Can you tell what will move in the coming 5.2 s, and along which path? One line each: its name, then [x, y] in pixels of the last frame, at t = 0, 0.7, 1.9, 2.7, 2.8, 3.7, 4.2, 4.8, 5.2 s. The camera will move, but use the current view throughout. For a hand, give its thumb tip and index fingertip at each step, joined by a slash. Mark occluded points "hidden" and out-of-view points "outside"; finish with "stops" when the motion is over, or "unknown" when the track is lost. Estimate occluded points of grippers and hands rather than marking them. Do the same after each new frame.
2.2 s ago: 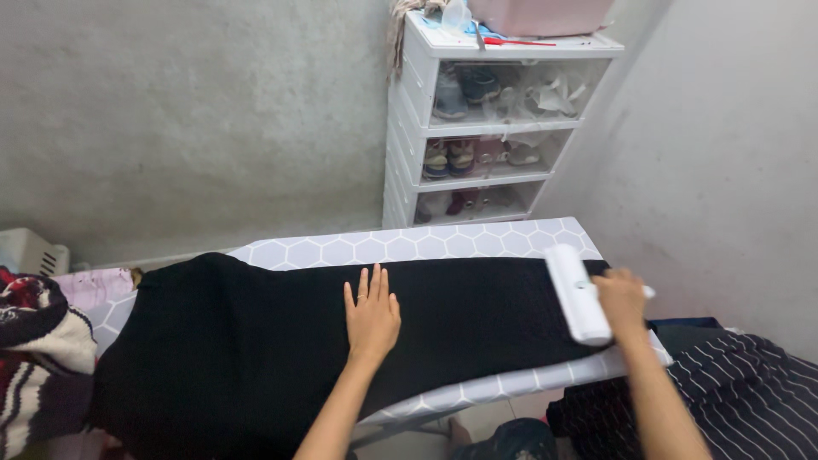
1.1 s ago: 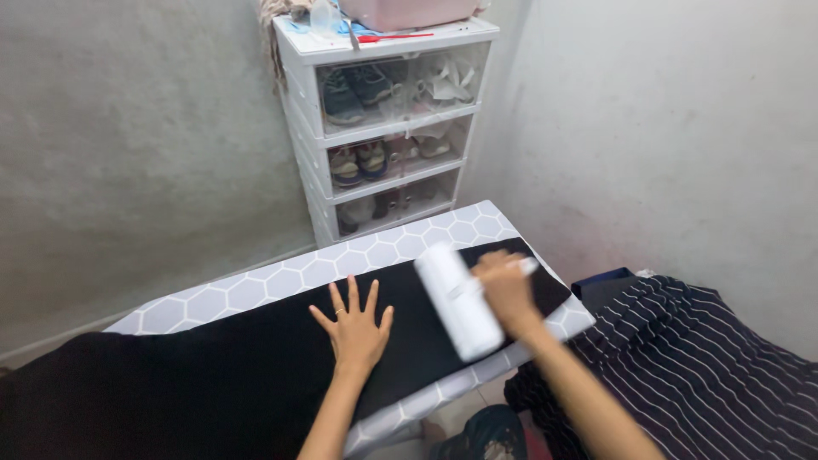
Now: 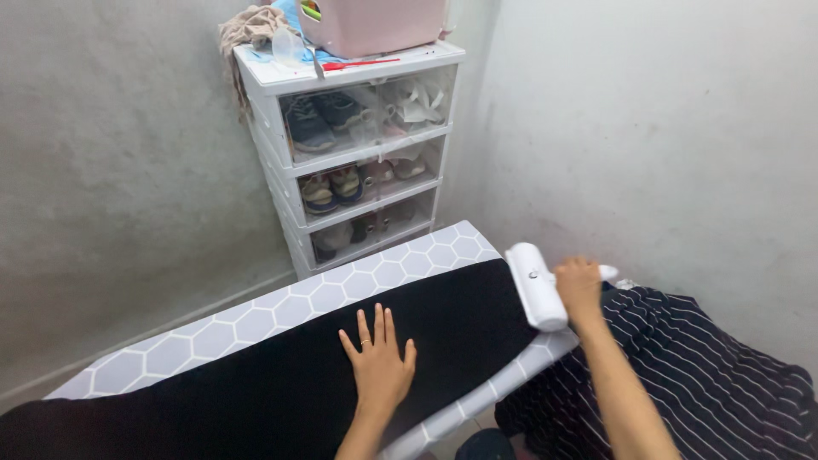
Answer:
white lint roller: [541, 285] [548, 286] [475, 305] [515, 315] [543, 300] [486, 296] [536, 285] [507, 306] [459, 320]
left hand: [410, 342]/[383, 310] [409, 340]/[381, 308] [409, 337]/[379, 305] [410, 334]/[380, 303] [411, 334]/[381, 303] [405, 332]/[377, 302] stops
right hand: [560, 271]/[560, 273] [568, 272]/[568, 273] [490, 285]/[491, 285] [533, 298]/[529, 298] [563, 284]/[561, 286] [508, 279]/[504, 276] [556, 269]/[557, 272] [525, 291]/[520, 291] [482, 299]/[477, 298]

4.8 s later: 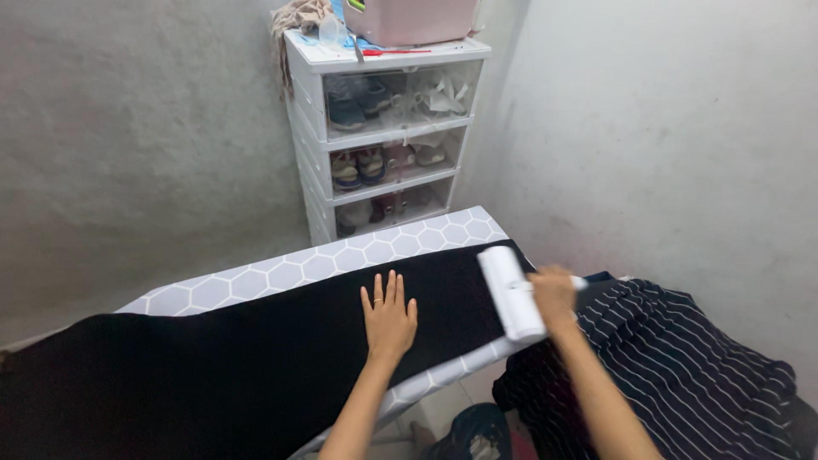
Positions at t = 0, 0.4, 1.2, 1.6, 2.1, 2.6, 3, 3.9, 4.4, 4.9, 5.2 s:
white lint roller: [515, 291] [470, 298] [489, 262] [441, 284] [441, 284] [441, 284] [434, 240] [461, 235] [446, 250] stops
black pants: [262, 358] [262, 358] [262, 358] [262, 358] [262, 358] [262, 358] [262, 358] [268, 367] [290, 384] [294, 387] [298, 394]
left hand: [413, 303]/[396, 277] [414, 303]/[397, 277] [411, 303]/[396, 277] [411, 315]/[400, 279] [413, 317]/[402, 278] [415, 317]/[404, 280] [415, 304]/[397, 278] [422, 335]/[409, 317] [57, 432]/[16, 430] [151, 388]/[136, 367] [237, 378]/[247, 341]
right hand: [534, 281]/[529, 281] [493, 283]/[487, 282] [508, 288]/[510, 268] [497, 259]/[497, 257] [496, 266]/[499, 264] [512, 249]/[523, 249] [438, 262]/[452, 249] [462, 251]/[472, 232] [330, 331]/[344, 316] [315, 350]/[335, 332] [286, 329]/[272, 303]

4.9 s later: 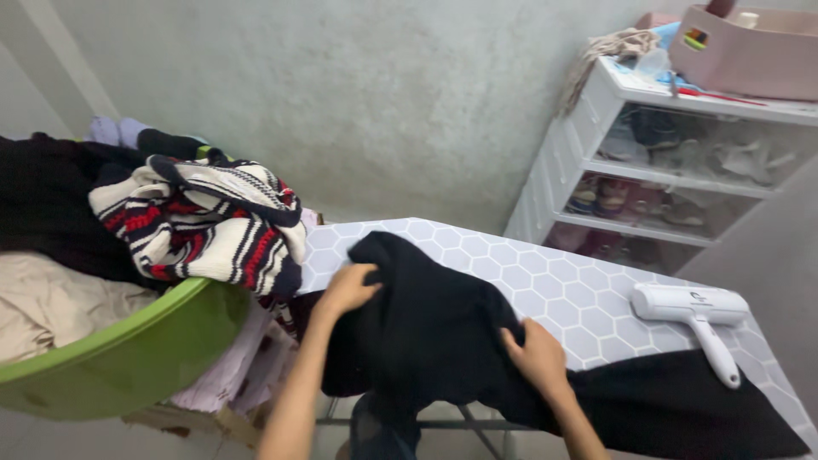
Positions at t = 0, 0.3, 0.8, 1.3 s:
black pants: [467, 348] [474, 353] [506, 337] [636, 365]
left hand: [382, 285]/[377, 265] [459, 313]/[474, 289] [431, 320]/[433, 311] [604, 272]/[611, 276]
right hand: [502, 329]/[522, 324] [492, 297]/[481, 271] [580, 260]/[585, 240] outside

